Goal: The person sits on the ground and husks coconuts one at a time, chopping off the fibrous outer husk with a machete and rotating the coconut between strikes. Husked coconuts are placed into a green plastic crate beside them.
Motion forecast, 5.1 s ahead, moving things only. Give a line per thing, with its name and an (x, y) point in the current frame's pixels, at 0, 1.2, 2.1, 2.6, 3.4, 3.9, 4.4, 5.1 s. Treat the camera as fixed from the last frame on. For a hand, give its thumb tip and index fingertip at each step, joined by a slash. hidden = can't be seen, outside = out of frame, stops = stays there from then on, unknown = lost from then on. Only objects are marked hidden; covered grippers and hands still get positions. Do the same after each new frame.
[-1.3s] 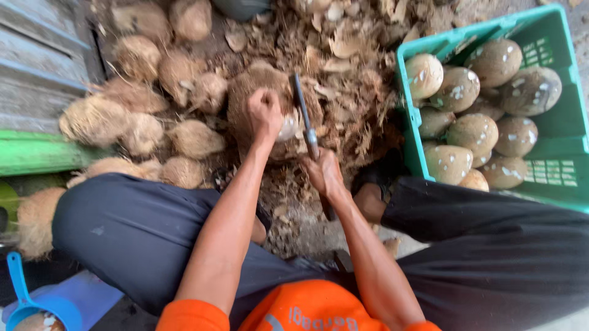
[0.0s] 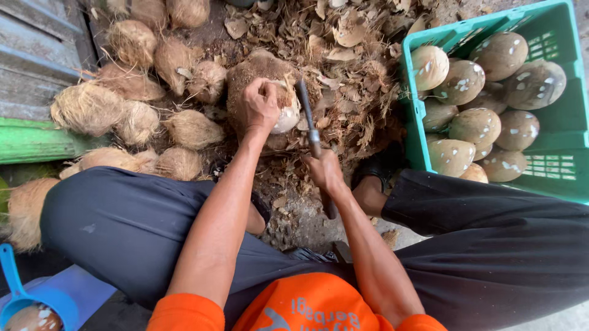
machete with wooden handle: (314, 137) (321, 115) (323, 113) (314, 124) (308, 130) (312, 137) (311, 137) (312, 130)
peeled white and tan coconut: (283, 110) (279, 108) (279, 108) (279, 109) (279, 110) (277, 114) (248, 105) (232, 101)
left hand: (269, 80)/(274, 93) (267, 84)/(266, 93) (266, 85)/(266, 94) (262, 86)/(262, 93) (265, 89)/(265, 92) (267, 92)/(265, 93) (218, 89)/(227, 92) (242, 101)/(209, 88)
right hand: (305, 150)/(309, 160) (304, 137)/(307, 148) (309, 138)/(311, 149) (305, 144)/(306, 149) (303, 150)/(315, 160) (307, 155)/(316, 164) (309, 156)/(318, 164) (297, 149)/(308, 159)

